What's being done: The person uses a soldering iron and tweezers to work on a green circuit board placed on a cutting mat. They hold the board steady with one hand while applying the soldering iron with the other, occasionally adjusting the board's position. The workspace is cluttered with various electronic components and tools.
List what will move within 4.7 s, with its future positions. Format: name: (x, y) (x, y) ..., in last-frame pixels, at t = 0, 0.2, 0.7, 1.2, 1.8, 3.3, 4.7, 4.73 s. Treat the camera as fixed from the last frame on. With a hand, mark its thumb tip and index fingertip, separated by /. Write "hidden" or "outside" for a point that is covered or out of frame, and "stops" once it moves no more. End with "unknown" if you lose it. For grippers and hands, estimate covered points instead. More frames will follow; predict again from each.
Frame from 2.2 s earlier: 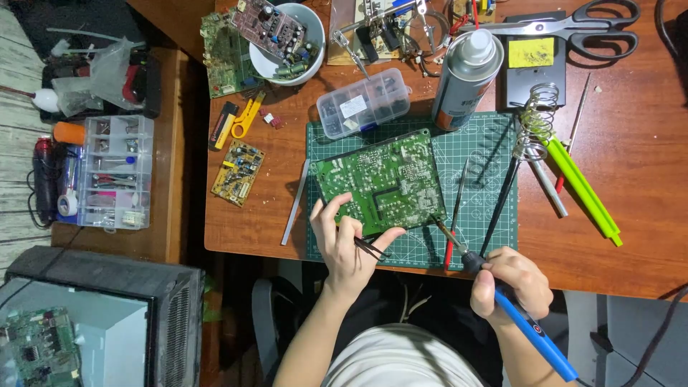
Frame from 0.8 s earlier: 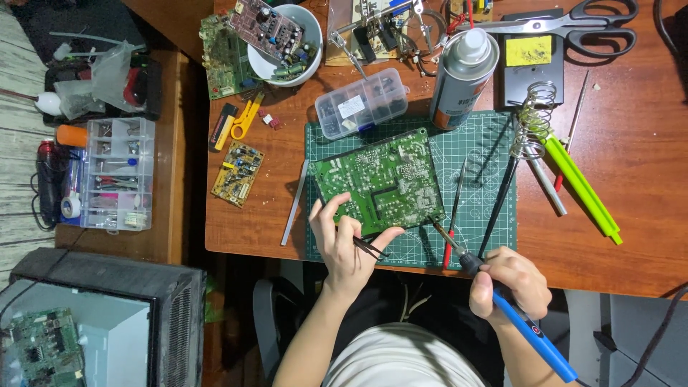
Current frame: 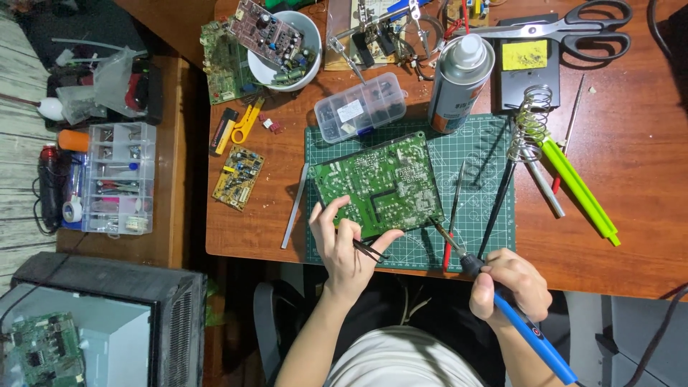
black tweezers: (368, 250) (367, 250) (368, 250) (369, 253) (371, 255) (373, 263) stops

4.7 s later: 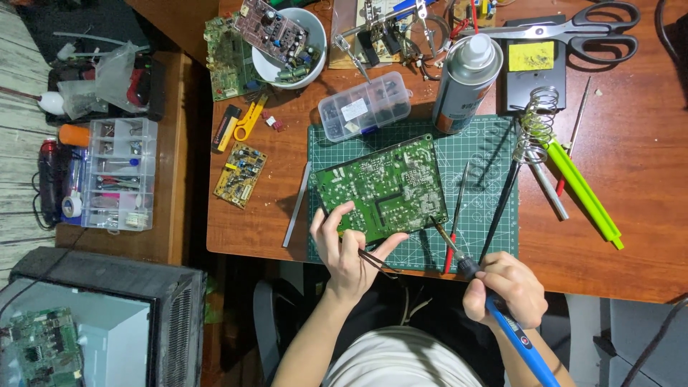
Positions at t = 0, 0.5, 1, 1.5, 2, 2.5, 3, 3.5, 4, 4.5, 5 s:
blue soldering iron: (499, 313) (500, 314) (513, 307) (514, 308) (511, 307) (510, 307) (514, 308) (510, 302) (515, 302) stops
right hand: (475, 277)/(477, 279) (478, 278)/(480, 279) (491, 274)/(494, 275) (492, 275)/(494, 276) (488, 274)/(490, 276) (487, 275)/(488, 275) (491, 273)/(492, 276) (491, 269)/(492, 272) (494, 268)/(495, 272) stops

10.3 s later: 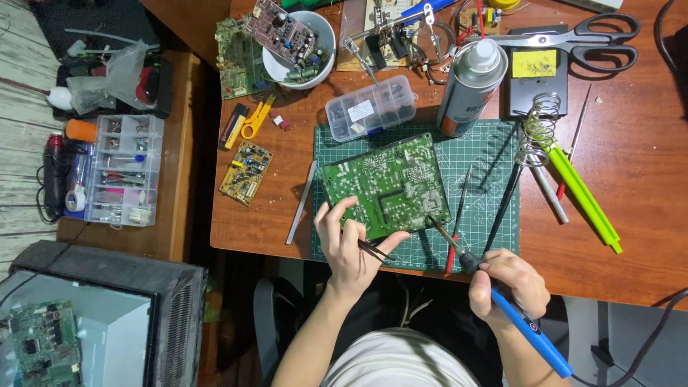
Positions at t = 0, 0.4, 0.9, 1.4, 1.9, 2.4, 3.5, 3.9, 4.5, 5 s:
blue soldering iron: (502, 302) (502, 300) (504, 301) (544, 302) (531, 278) (526, 271) (542, 295) (540, 295) (540, 294) (527, 290)
black tweezers: (373, 250) (374, 250) (374, 251) (368, 252) (361, 248) (351, 256) (439, 233) (443, 227) (446, 226) (399, 223)
left hand: (409, 236)/(363, 239) (408, 236)/(363, 238) (408, 237)/(363, 241) (404, 236)/(360, 244) (396, 234)/(352, 243) (385, 242)/(345, 252) (448, 238)/(446, 231) (452, 226)/(446, 235) (448, 231)/(448, 232) (393, 231)/(393, 228)
right hand: (480, 270)/(485, 271) (481, 270)/(484, 269) (482, 271)/(485, 270) (529, 274)/(537, 268) (514, 265)/(523, 249) (509, 270)/(520, 250) (531, 287)/(537, 269) (530, 286)/(535, 268) (530, 285)/(534, 267) (516, 281)/(521, 264)

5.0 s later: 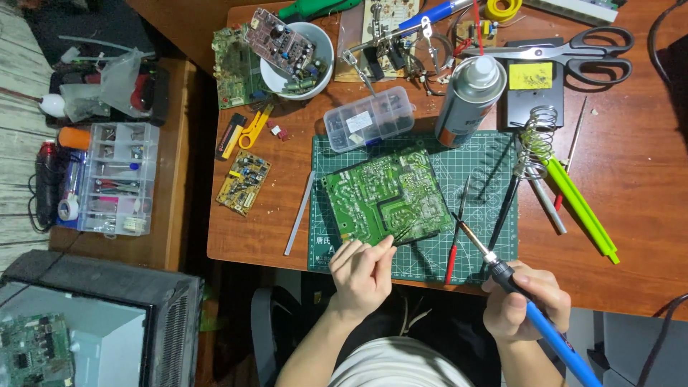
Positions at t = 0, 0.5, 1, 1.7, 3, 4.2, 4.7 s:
blue soldering iron: (528, 305) (520, 301) (517, 303) (517, 302) (518, 301) (517, 304) (513, 310)
black tweezers: (399, 236) (403, 234) (405, 231) (406, 231) (408, 230) (362, 225) (361, 231)
left hand: (394, 245)/(394, 242) (395, 242)/(394, 239) (399, 239)/(398, 235) (399, 241)/(399, 236) (403, 241)/(401, 233) (401, 233)/(361, 239) (409, 241)/(359, 234)
right hand: (517, 296)/(521, 278) (507, 293)/(511, 276) (503, 291)/(507, 276) (502, 290)/(507, 275) (503, 290)/(506, 273) (501, 290)/(504, 273) (492, 291)/(504, 279)

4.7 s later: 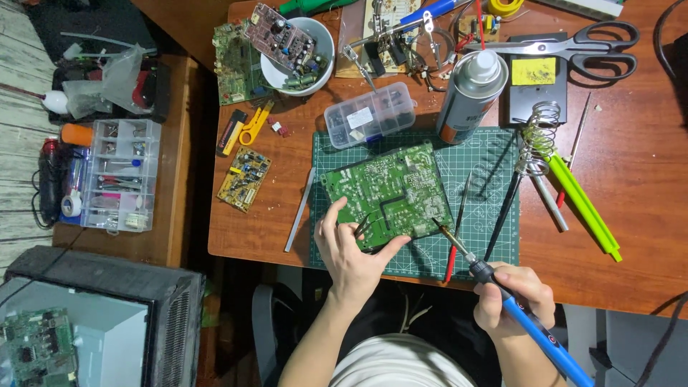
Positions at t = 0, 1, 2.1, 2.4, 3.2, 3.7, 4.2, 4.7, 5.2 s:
blue soldering iron: (513, 306) (510, 310) (500, 314) stops
left hand: (409, 237)/(359, 230) (402, 250)/(354, 237) stops
right hand: (492, 287)/(504, 276) (489, 286)/(496, 280) (479, 289)/(486, 287) stops

